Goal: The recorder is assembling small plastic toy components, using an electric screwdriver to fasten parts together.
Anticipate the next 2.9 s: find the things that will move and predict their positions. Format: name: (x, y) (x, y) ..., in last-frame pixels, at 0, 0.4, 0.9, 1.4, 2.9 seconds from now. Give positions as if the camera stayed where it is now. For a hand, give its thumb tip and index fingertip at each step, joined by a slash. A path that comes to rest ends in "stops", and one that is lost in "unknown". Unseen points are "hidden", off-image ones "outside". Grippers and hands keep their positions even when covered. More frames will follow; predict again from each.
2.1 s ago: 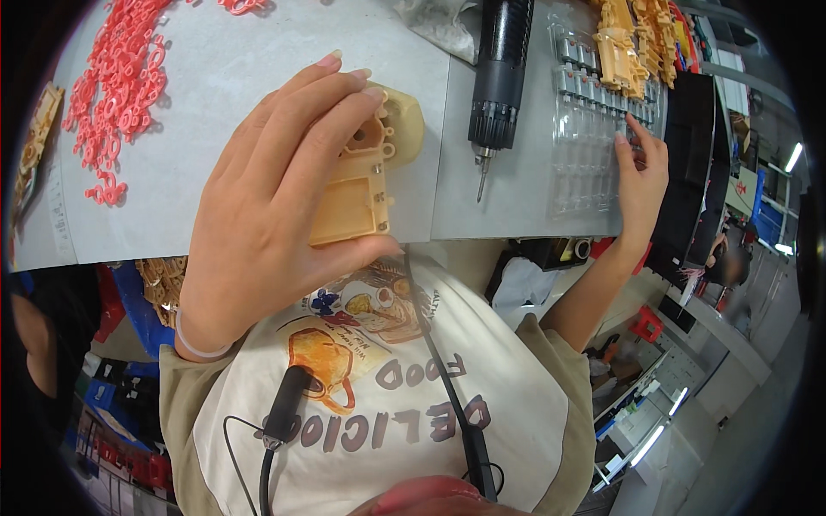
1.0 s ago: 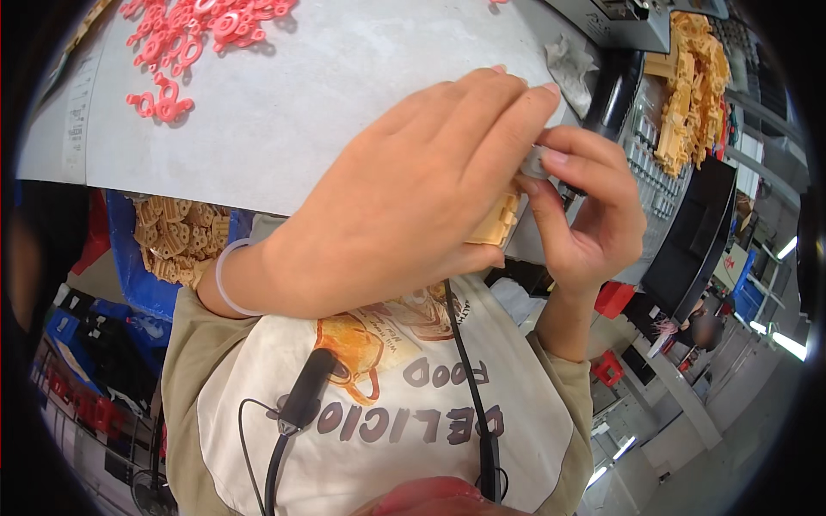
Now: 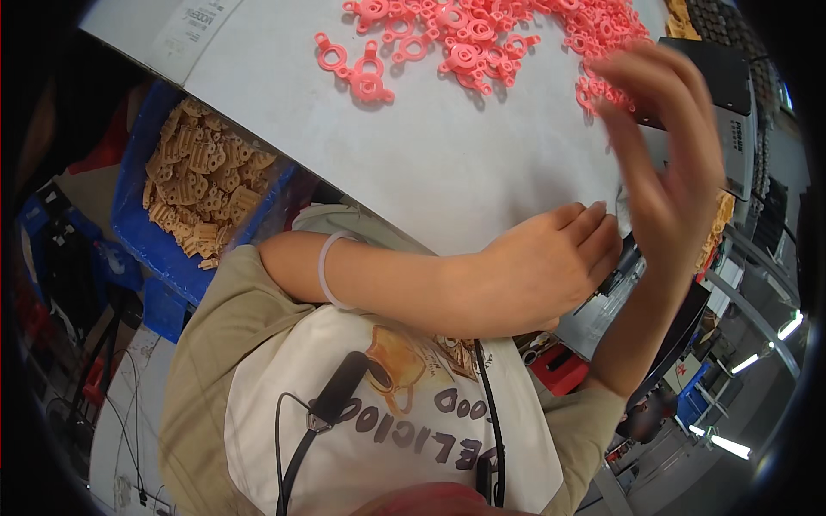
tan plastic toy housing: hidden hidden (564, 309) (571, 293) (566, 302)
pink plastic ring link: hidden (480, 40) (669, 172) (664, 205) (589, 276)
left hand: (554, 291)/(601, 242) (561, 292)/(600, 249) (559, 290)/(597, 245) (552, 296)/(604, 249) (526, 308)/(622, 242)
right hand: (616, 99)/(607, 68) (490, 36)/(504, 20) (677, 189)/(684, 173) (673, 225)/(674, 211) (566, 286)/(594, 276)

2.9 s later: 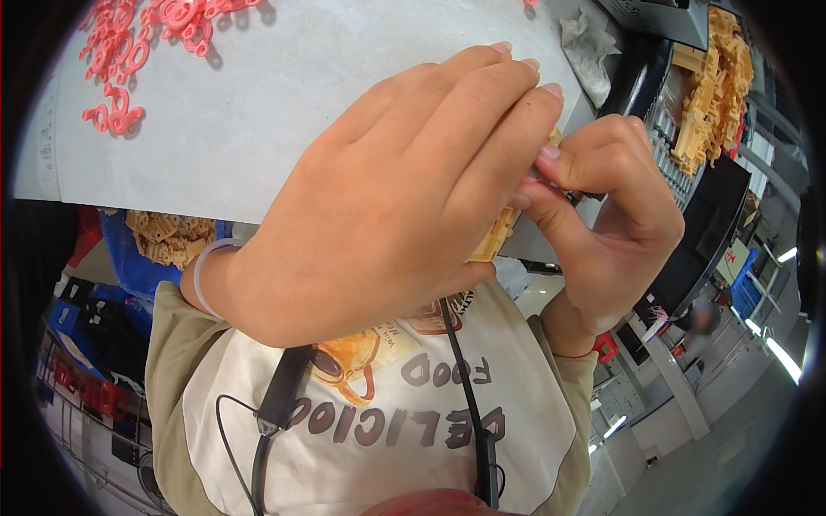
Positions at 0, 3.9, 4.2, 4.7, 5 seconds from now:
tan plastic toy housing: (498, 230) (494, 179) stops
black electric screwdriver: (638, 84) (736, 277) (729, 270) (725, 277) (718, 281)
left hand: (456, 244)/(562, 100) (510, 171)/(536, 150) (508, 173)/(535, 153) (512, 173)/(537, 150) (516, 177)/(549, 163)

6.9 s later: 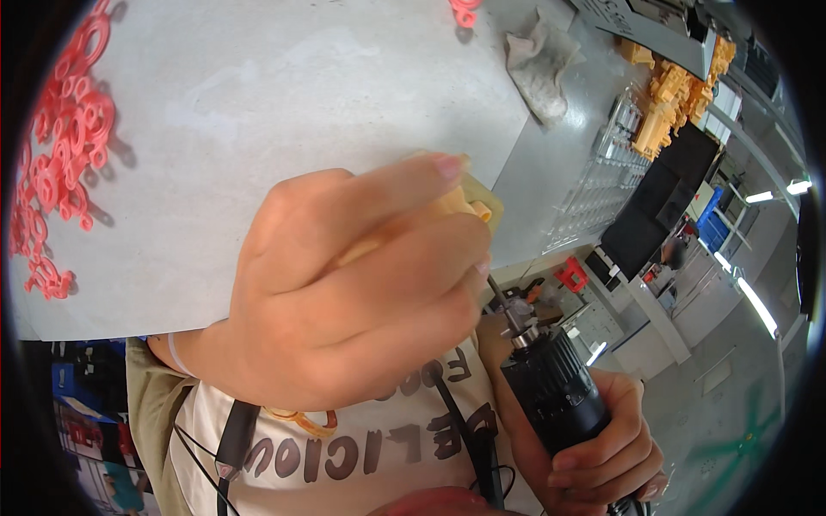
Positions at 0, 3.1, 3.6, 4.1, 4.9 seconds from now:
tan plastic toy housing: (441, 209) (410, 258) hidden hidden hidden
pink plastic ring link: hidden (449, 240) (455, 265) (463, 258) hidden
black electric screwdriver: (568, 413) hidden hidden (553, 455) (557, 430)
left hand: (424, 267)/(460, 266) (444, 249)/(456, 242) (451, 265)/(471, 273) (423, 245)/(458, 247) (432, 247)/(455, 256)

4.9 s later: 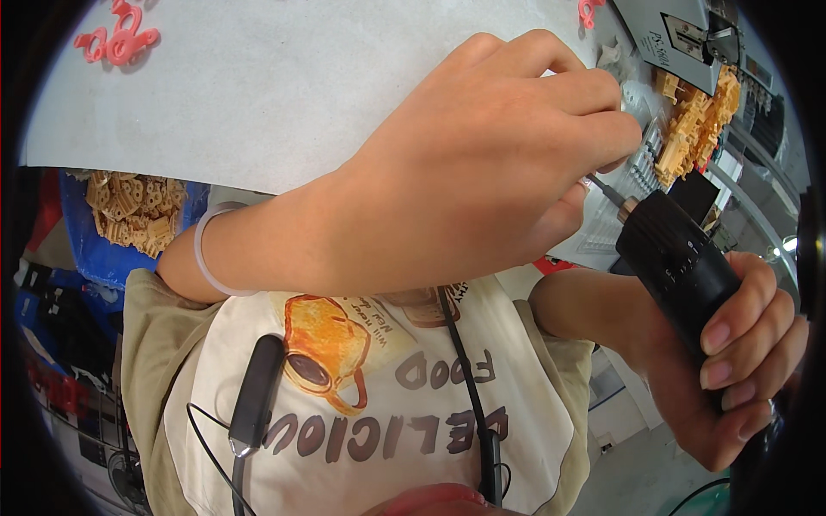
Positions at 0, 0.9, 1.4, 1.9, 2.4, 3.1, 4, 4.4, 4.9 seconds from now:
black electric screwdriver: (693, 294) (706, 318) (703, 275) (664, 157) (631, 131) stops
left hand: (552, 167)/(580, 168) (515, 62)/outside unknown
right hand: (773, 393)/(770, 362) (729, 320)/(757, 285) (724, 264)/(746, 226) (666, 142)/(695, 129) (646, 136)/(697, 125) (670, 164)/(706, 150) (688, 98)/(709, 95) (705, 122)/(716, 120) (745, 168)/(755, 166)

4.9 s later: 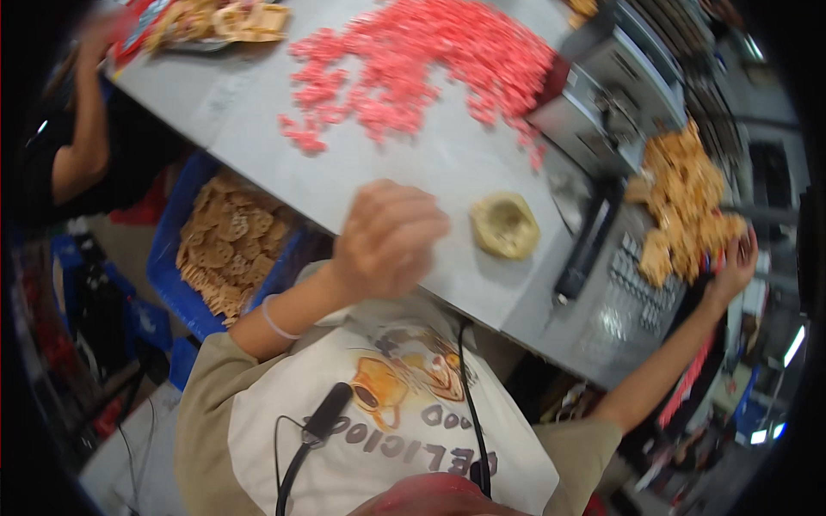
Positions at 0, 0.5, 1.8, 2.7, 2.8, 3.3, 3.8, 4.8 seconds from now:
tan plastic toy housing: hidden (667, 212) (495, 299) (476, 239) (476, 240) (482, 238) (476, 242) (495, 246)
tan plastic toy housing: (658, 255) (658, 255) (658, 255) (658, 255) (658, 255) (653, 262) (682, 216) hidden
left hand: (419, 231)/(441, 224) (416, 232)/(441, 229) (477, 320)/(542, 256) (447, 275)/(523, 231) (455, 276)/(521, 230) (467, 286)/(519, 234) (461, 295)/(511, 241) (473, 297)/(534, 195)
right hand: (738, 239)/(748, 230) (664, 216)/(679, 195) (492, 314)/(497, 238) (568, 324)/(576, 291) (582, 321)/(589, 289) (631, 269)/(659, 251) (668, 233)/(687, 219) (572, 193)/(586, 169)

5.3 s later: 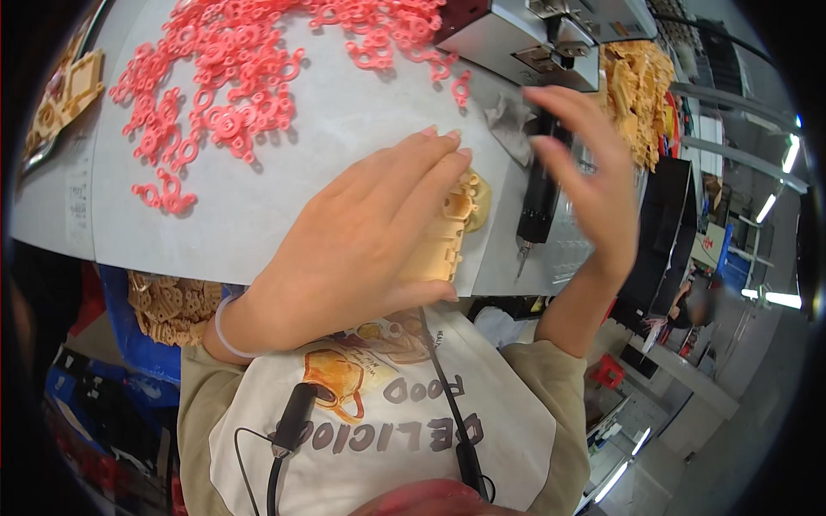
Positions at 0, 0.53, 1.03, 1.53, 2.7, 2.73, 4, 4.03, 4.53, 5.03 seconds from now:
tan plastic toy housing: (443, 230) (441, 224) (444, 227) (449, 230) (459, 237) (454, 238) (451, 238) (452, 238) (445, 243) (449, 249)
small grey motor: hidden (620, 220) (636, 236) (501, 196) (478, 200) (473, 200) hidden hidden hidden hidden
left hand: (435, 287)/(472, 157) (434, 285)/(475, 155) (438, 280)/(478, 153) (446, 273)/(487, 154) (449, 272)/(489, 147) (447, 272)/(488, 148) (456, 264)/(471, 152) (457, 265)/(472, 154) (451, 263)/(472, 155) (454, 281)/(488, 158)
right hand: (559, 134)/(553, 95) (616, 227)/(620, 206) (629, 226)/(640, 226) (493, 201)/(528, 168) (504, 156)/(503, 126) (507, 136)/(505, 105) (477, 200)/(484, 184) (477, 199)/(486, 183) (465, 199)/(484, 186) (464, 215)/(483, 199)

